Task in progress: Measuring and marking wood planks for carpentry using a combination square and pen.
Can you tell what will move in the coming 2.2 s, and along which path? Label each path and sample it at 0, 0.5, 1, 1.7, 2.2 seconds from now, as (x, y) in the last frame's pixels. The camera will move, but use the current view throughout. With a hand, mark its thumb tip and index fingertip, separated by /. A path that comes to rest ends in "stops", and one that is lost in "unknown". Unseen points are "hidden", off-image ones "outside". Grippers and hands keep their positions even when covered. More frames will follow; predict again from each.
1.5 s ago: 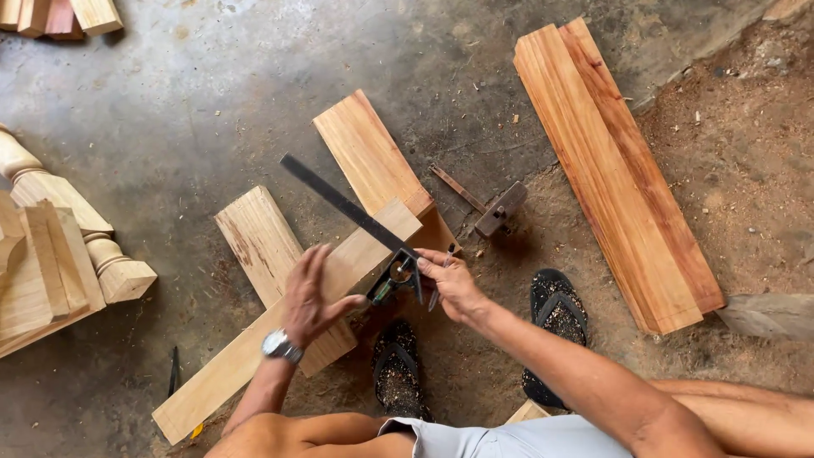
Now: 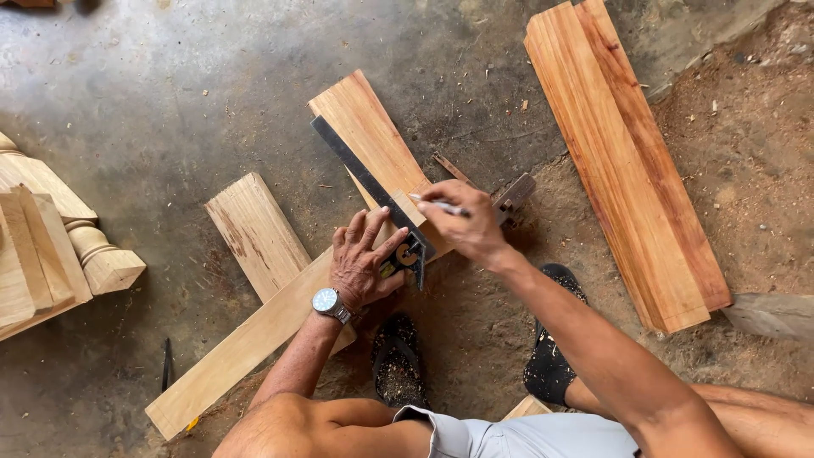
metal combination square: (384, 202) (379, 201) (321, 214) (244, 215) (244, 215)
marking pen: (443, 206) (453, 230) (444, 244) (436, 265) (434, 274)
left hand: (399, 276)/(406, 229) (398, 275)/(405, 230) (317, 255)/(315, 234) (298, 290)/(282, 253) (319, 312)/(285, 280)
right hand: (430, 197)/(426, 194) (441, 236)/(430, 237) (439, 253)/(444, 255) (433, 276)/(439, 271) (430, 283)/(436, 276)

